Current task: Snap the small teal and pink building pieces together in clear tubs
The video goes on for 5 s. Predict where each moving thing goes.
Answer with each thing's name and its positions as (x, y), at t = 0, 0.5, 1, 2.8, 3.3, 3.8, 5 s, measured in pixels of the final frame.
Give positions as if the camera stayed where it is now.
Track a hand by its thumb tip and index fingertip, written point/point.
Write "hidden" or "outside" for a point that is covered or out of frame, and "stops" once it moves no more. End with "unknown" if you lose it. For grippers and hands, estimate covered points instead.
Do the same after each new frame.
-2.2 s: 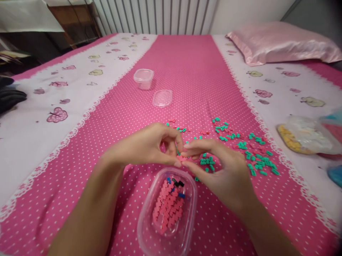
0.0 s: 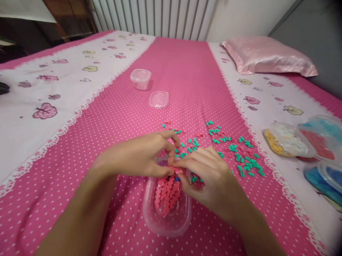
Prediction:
strip of pink building pieces: (176, 171) (176, 168) (176, 164) (173, 175) (181, 169) (183, 167) (185, 165)
left hand: (176, 171)/(170, 169) (175, 167)/(172, 166) (174, 164)/(172, 164) (173, 177)/(168, 178) (183, 171)/(176, 170) (186, 172)/(180, 172) (192, 172)/(183, 172)
right hand: (180, 171)/(174, 168) (180, 167)/(177, 168) (183, 164)/(177, 165) (225, 152)/(220, 153) (188, 170)/(184, 172) (186, 164)/(185, 173) (185, 162)/(184, 165)

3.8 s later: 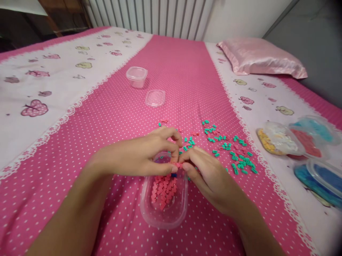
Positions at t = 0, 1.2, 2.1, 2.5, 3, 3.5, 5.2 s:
strip of pink building pieces: (178, 166) (180, 164) (178, 169) (170, 178) (160, 178) (159, 176) (159, 179)
left hand: (181, 170)/(175, 171) (187, 170)/(178, 170) (179, 175)/(173, 174) (171, 174)/(172, 177) (163, 178)/(167, 184) (158, 175)/(167, 177) (172, 144)/(167, 142)
right hand: (181, 163)/(180, 171) (180, 161)/(179, 163) (176, 169)/(179, 169) (170, 187)/(176, 181) (188, 162)/(190, 168) (192, 156)/(194, 164) (229, 134)/(229, 135)

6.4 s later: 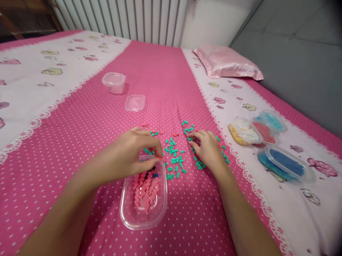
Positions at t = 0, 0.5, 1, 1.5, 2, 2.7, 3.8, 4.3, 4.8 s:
left hand: (159, 160)/(159, 162) (161, 159)/(161, 159) (159, 159)/(158, 160) (162, 154)/(158, 154) (162, 158)/(161, 157) (166, 157)/(162, 159) (158, 158)/(161, 157) (166, 160)/(165, 154) (161, 158)/(165, 153)
right hand: (190, 141)/(186, 137) (187, 136)/(184, 135) (188, 135)/(184, 133) (169, 156)/(168, 142) (167, 155)/(169, 149) (165, 157)/(165, 155) (208, 137)/(208, 137) (171, 155)/(169, 155) (166, 158)/(168, 156)

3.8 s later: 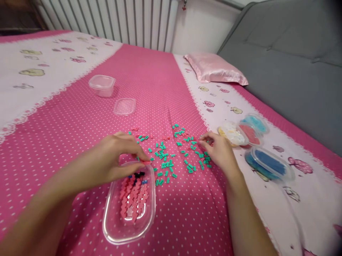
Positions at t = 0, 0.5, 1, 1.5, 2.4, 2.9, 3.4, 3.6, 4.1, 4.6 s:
strip of pink building pieces with a red tip: (146, 163) (155, 165) (155, 163) (156, 165) (146, 156) (157, 159) (155, 159) (158, 159) (162, 159) (158, 160)
left hand: (147, 165)/(150, 164) (155, 168)/(154, 160) (150, 165)/(154, 160) (155, 169)/(160, 162) (145, 158)/(150, 156) (150, 162)/(155, 164) (155, 160)/(155, 157) (158, 159)/(157, 157) (164, 158)/(159, 157) (159, 161)/(154, 153)
right hand: (199, 141)/(198, 142) (160, 161)/(158, 161) (155, 165)/(157, 163) (157, 164)/(156, 163) (205, 147)/(204, 146) (162, 164)/(165, 162) (160, 162)/(161, 159) (158, 163)/(163, 160) (168, 156)/(163, 157) (161, 161)/(160, 162)

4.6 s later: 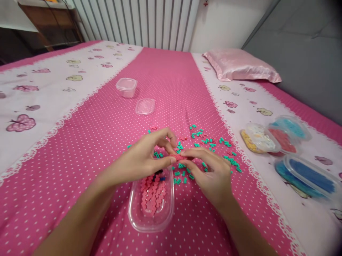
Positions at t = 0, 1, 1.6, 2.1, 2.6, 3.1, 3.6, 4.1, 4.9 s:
strip of pink building pieces with a red tip: (178, 157) (138, 143) (148, 142) (165, 147) (163, 146) (162, 149) stops
left hand: (179, 158)/(174, 150) (142, 148)/(143, 152) (155, 146)/(157, 148) (168, 154)/(166, 143) (166, 152)/(168, 143) (165, 154)/(170, 145) (163, 152)/(171, 145) (166, 154)/(175, 143) (168, 155)/(169, 141)
right hand: (181, 158)/(180, 159) (188, 139)/(189, 132) (180, 136)/(181, 136) (165, 144)/(164, 145) (164, 146)/(163, 147) (166, 149)/(162, 150) stops

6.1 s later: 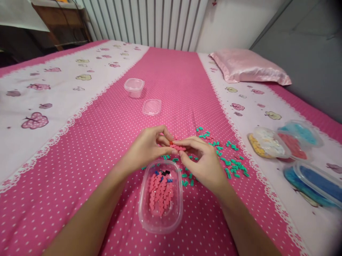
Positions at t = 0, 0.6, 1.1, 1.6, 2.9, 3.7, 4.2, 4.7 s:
left hand: (180, 154)/(172, 145) (182, 161)/(171, 148) (177, 151)/(179, 145) (170, 152)/(168, 151) (175, 149)/(172, 149) (175, 145)/(174, 144) (178, 145)/(177, 142) (177, 146)/(177, 143)
right hand: (180, 152)/(172, 145) (179, 155)/(174, 148) (181, 149)/(177, 144) (178, 152)/(174, 148) (180, 151)/(174, 146) (180, 150)/(176, 144) stops

